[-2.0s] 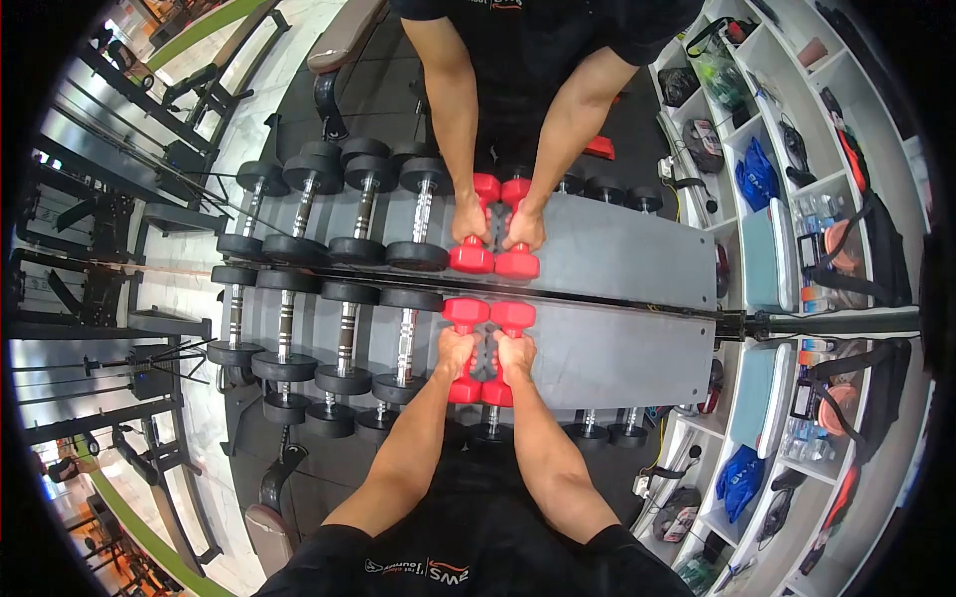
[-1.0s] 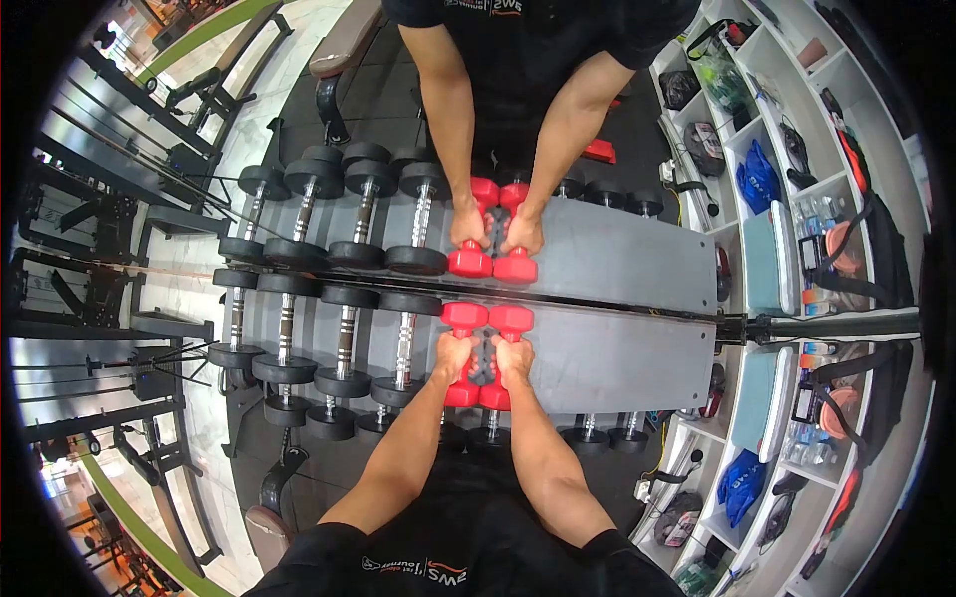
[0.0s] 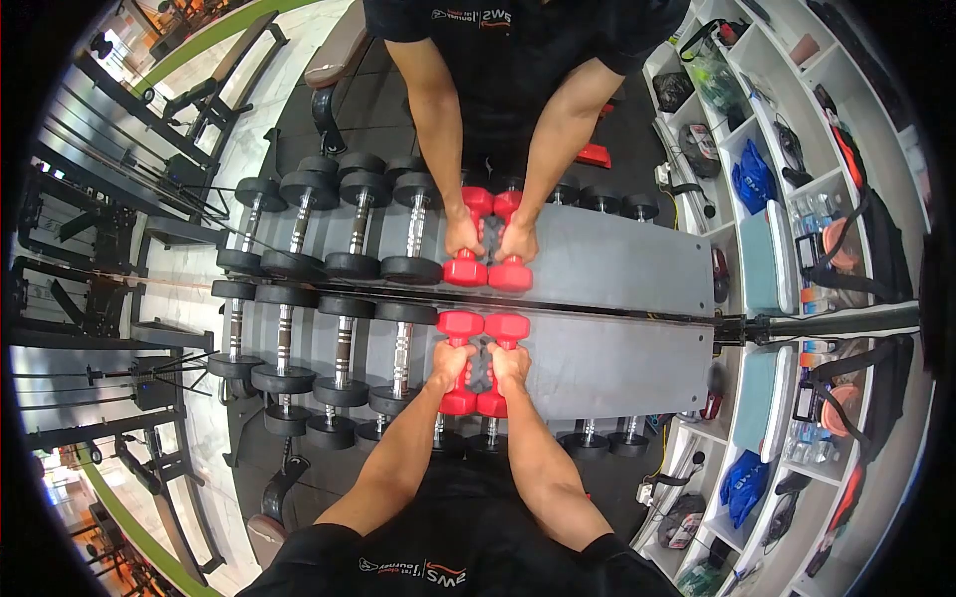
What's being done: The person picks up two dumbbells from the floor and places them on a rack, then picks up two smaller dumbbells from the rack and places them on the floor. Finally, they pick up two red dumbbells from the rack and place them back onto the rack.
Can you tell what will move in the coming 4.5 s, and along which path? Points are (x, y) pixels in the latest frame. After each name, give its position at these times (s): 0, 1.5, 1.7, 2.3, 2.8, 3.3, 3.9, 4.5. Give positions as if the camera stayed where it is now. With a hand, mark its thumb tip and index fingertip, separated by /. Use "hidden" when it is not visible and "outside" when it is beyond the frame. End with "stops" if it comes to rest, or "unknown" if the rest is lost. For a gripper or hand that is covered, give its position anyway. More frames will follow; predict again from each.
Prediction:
red hex dumbbell: (459, 364) (453, 388) (441, 406) (407, 473) (371, 509) (350, 528) outside outside
red hex dumbbell: (502, 366) (502, 365) (500, 365) (499, 365) (498, 412) (500, 497) (494, 545) (426, 591)
left hand: (475, 348)/(472, 352) (472, 374)/(467, 378) (459, 393)/(454, 396) (422, 456)/(418, 458) (384, 496)/(381, 500) (358, 517)/(355, 519) outside outside
right hand: (490, 346)/(496, 351) (492, 346)/(493, 352) (490, 346)/(491, 355) (486, 347)/(490, 353) (482, 398)/(489, 405) (475, 501)/(491, 488) (475, 556)/(475, 541) outside/(416, 588)

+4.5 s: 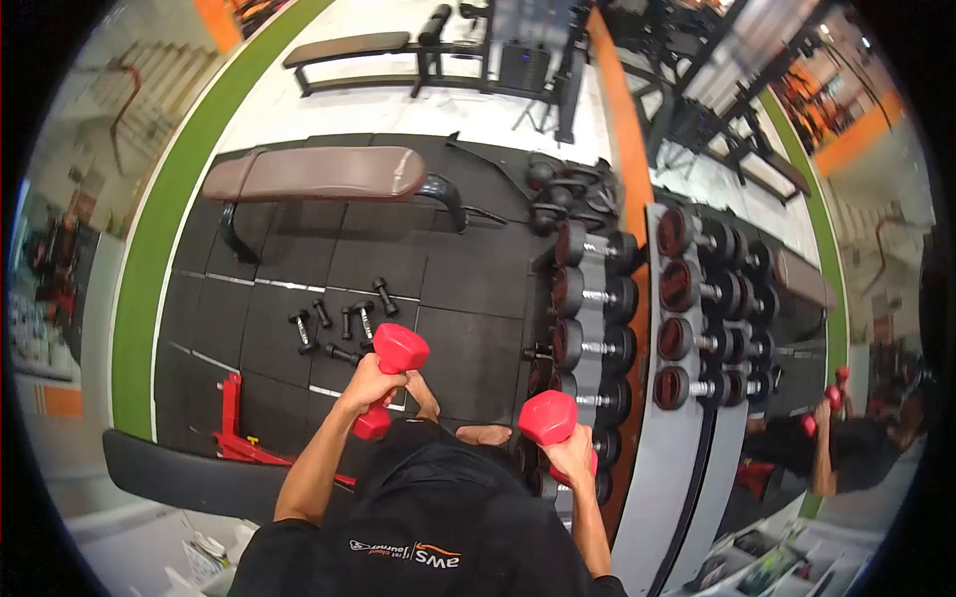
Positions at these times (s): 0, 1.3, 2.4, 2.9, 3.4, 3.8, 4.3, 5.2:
red hex dumbbell: (385, 384) (288, 368) (357, 366) (349, 365) (348, 365) (347, 375) stops
red hex dumbbell: (560, 439) (391, 258) (396, 314) (408, 322) stops
left hand: (405, 381)/(403, 378) (289, 350)/(287, 355) (354, 356)/(355, 360) (347, 357)/(348, 361) (346, 358)/(346, 361) (345, 368)/(345, 371) (339, 371)/(339, 373) (337, 370)/(339, 375)
right hand: (541, 432)/(549, 423) (380, 274)/(385, 267) (396, 323)/(392, 321) (407, 331)/(404, 327) stops

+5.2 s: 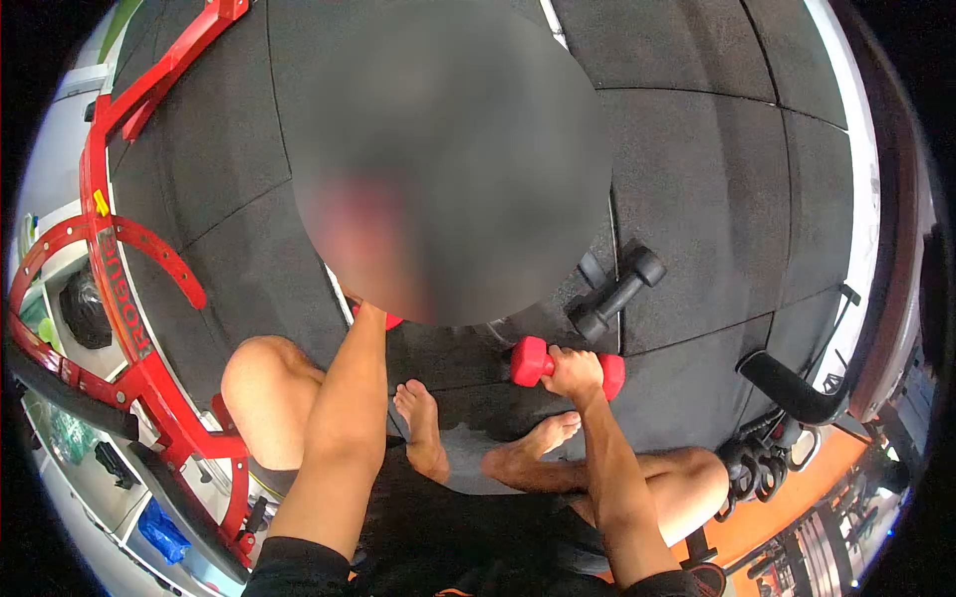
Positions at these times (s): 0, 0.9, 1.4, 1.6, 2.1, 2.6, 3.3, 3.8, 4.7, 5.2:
red hex dumbbell: (373, 269) (365, 268) (365, 268) (366, 268) (367, 266) (368, 266) (368, 265) (368, 266) (367, 270) (359, 292)
left hand: (369, 245)/(361, 253) (368, 246)/(359, 251) (367, 246)/(359, 252) (367, 245)/(358, 252) (369, 246)/(359, 251) (368, 246)/(358, 251) (368, 245)/(358, 252) (370, 243)/(359, 249) (399, 271)/(363, 260) (484, 595)/(430, 542)
right hand: (545, 374)/(555, 357) (544, 376)/(555, 357) (544, 376)/(554, 356) (543, 375)/(556, 358) (543, 375)/(557, 357) (544, 376)/(554, 355) (542, 374)/(555, 356) (543, 377)/(555, 357) (552, 392)/(568, 359) outside/(665, 589)

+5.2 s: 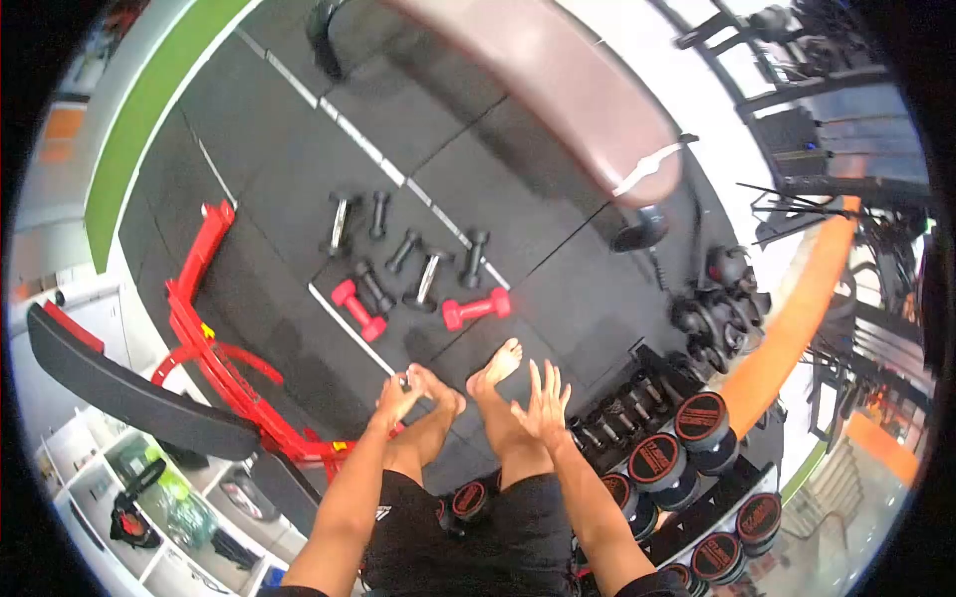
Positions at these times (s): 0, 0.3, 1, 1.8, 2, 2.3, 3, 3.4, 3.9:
left hand: (425, 387)/(402, 378) (410, 424)/(399, 417) (458, 470)/(451, 450) outside outside outside outside outside outside
right hand: (515, 407)/(536, 362) (575, 469)/(622, 436) outside outside outside outside outside outside outside

